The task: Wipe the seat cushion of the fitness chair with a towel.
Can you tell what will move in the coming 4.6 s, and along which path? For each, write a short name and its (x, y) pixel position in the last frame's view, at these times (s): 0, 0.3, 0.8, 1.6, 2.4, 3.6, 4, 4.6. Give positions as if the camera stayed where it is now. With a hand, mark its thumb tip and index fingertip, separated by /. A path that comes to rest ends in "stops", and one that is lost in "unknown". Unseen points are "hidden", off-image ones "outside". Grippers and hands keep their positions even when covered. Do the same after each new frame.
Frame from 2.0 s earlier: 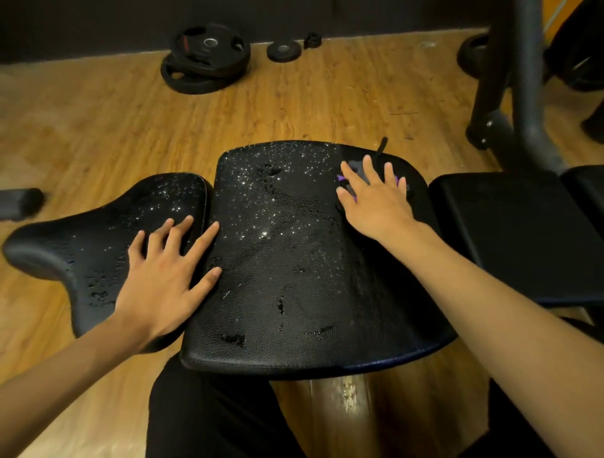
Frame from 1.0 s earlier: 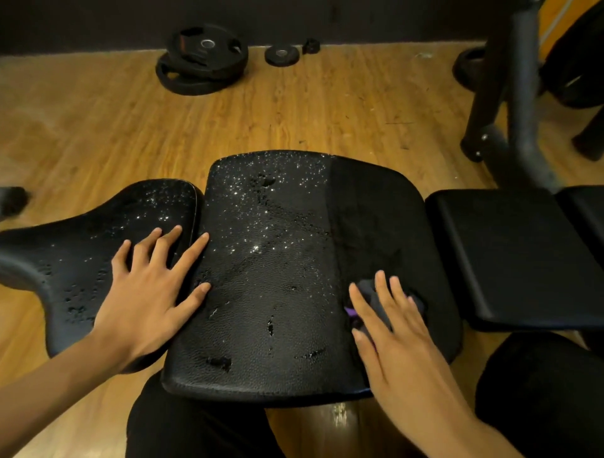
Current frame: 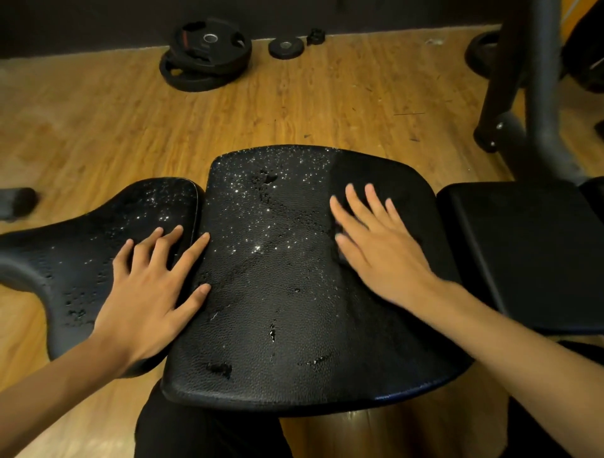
grey and purple towel: (364, 232) (352, 167) (345, 167) (326, 161) (359, 348) (407, 330) (380, 164) (385, 173)
right hand: (343, 235)/(337, 200) (327, 163)/(327, 136) (328, 167)/(324, 142) (301, 169)/(307, 141) (321, 378)/(316, 320) (383, 352)/(374, 301) (365, 167)/(373, 144) (369, 178)/(377, 152)

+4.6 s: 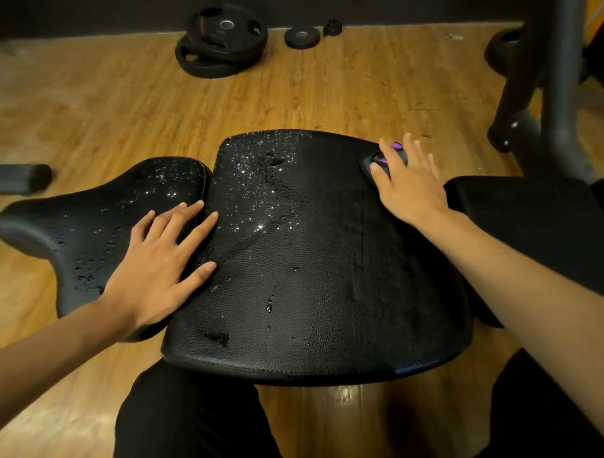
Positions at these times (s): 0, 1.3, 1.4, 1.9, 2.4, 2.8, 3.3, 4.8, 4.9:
grey and purple towel: (392, 162) (355, 156) (357, 160) (317, 154) (300, 232) (299, 143) (285, 139) (301, 199) (301, 246)
right hand: (375, 166)/(386, 141) (337, 161)/(343, 134) (337, 170)/(343, 142) (297, 159)/(305, 132) (279, 249)/(281, 205) (277, 156)/(284, 128) (271, 139)/(277, 113) (283, 210)/(289, 175) (280, 264)/(283, 219)

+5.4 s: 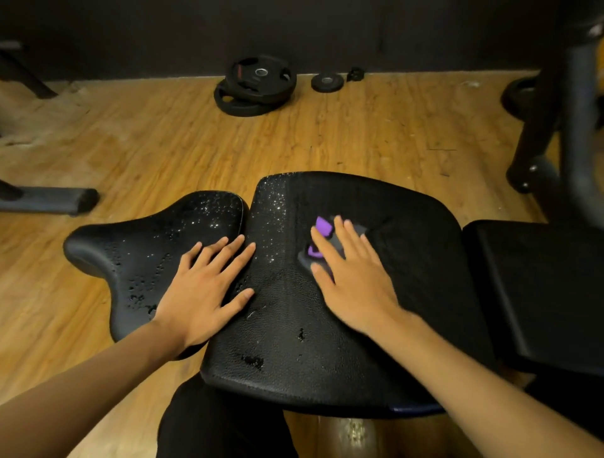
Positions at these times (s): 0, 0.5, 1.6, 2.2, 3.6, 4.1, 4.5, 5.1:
grey and purple towel: (333, 246) (332, 185) (329, 333) (320, 232) (306, 341) (334, 229) (313, 207) (299, 242)
left hand: (253, 284)/(251, 247) (253, 284)/(251, 247) (254, 285)/(251, 251) (253, 283)/(249, 249) (246, 282)/(249, 246) (246, 281)/(249, 247) (245, 280)/(247, 245) (204, 287)/(217, 252)
right hand: (314, 259)/(314, 222) (322, 188)/(328, 157) (308, 350)/(309, 305) (303, 240)/(312, 208) (293, 362)/(276, 314) (316, 238)/(318, 208) (289, 217)/(304, 175) (289, 247)/(287, 206)

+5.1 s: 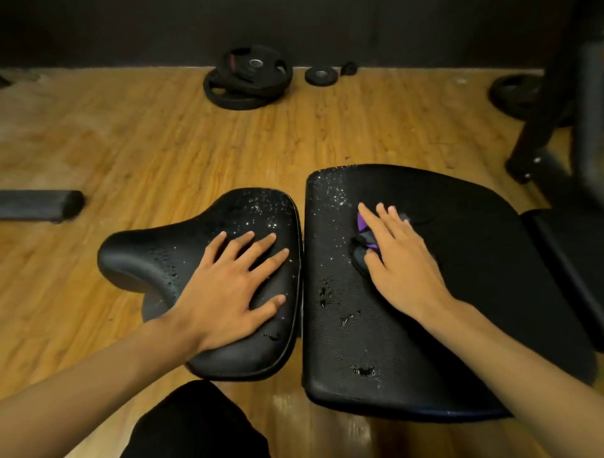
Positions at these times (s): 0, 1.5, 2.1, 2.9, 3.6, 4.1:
grey and purple towel: (379, 240) (347, 201) (340, 213) (323, 238) (316, 193) (312, 219)
right hand: (367, 245)/(361, 202) (330, 209)/(341, 180) (324, 221)/(328, 190) (306, 265)/(303, 246) (292, 210)/(301, 209) (295, 242)/(296, 226)

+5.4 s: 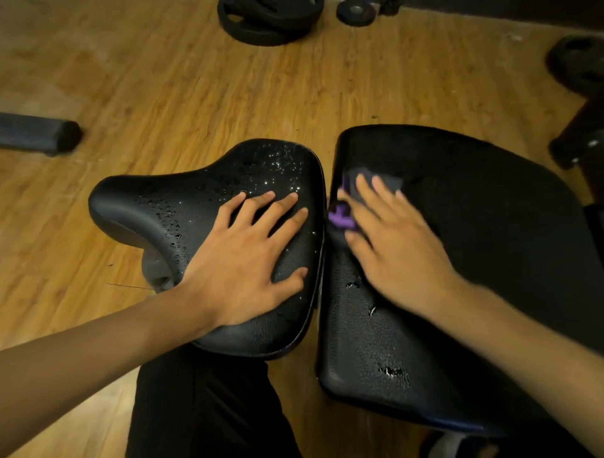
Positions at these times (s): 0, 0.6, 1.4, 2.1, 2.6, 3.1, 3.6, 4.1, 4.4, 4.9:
grey and purple towel: (365, 208) (381, 330) (373, 284) (321, 351) (371, 359) (353, 349) (335, 320) (365, 149) (360, 263) (372, 235)
left hand: (304, 268)/(297, 213) (305, 267)/(297, 213) (305, 266)/(296, 211) (294, 253)/(296, 209) (295, 258)/(295, 211) (298, 258)/(295, 212) (297, 256)/(294, 210) (299, 260)/(297, 214) (297, 262)/(295, 216) (302, 274)/(300, 218)
right hand: (348, 230)/(342, 186) (362, 362)/(355, 299) (353, 313)/(351, 258) (312, 365)/(307, 342) (364, 398)/(346, 332) (329, 390)/(318, 340) (329, 338)/(320, 307) (343, 165)/(357, 132) (336, 277)/(345, 234) (349, 255)/(357, 215)

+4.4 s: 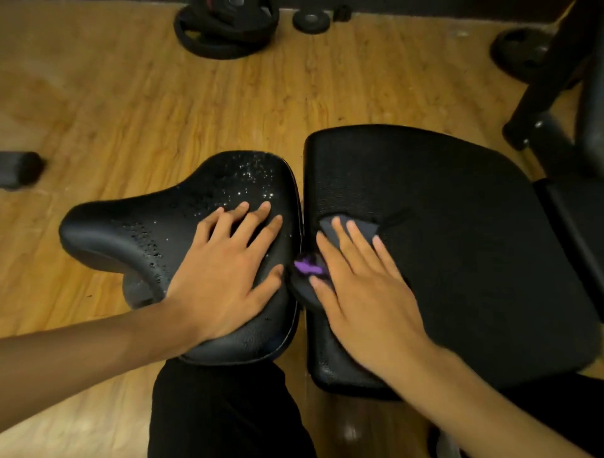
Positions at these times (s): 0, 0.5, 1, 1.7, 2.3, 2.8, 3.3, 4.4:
grey and purple towel: (338, 259) (346, 231) (356, 218) (445, 132) (434, 124) (346, 131) (409, 129) (321, 137)
left hand: (278, 265)/(272, 221) (285, 276)/(277, 223) (333, 249)/(294, 199) (342, 257)/(308, 201) (341, 257)/(308, 202) (342, 256)/(308, 205) (341, 254)/(305, 204) (339, 249)/(306, 202)
right hand: (316, 275)/(321, 233) (326, 252)/(331, 214) (341, 242)/(337, 203) (448, 129)/(457, 142) (436, 123)/(426, 106) (308, 122)/(307, 135) (392, 118)/(381, 124) (292, 132)/(309, 144)

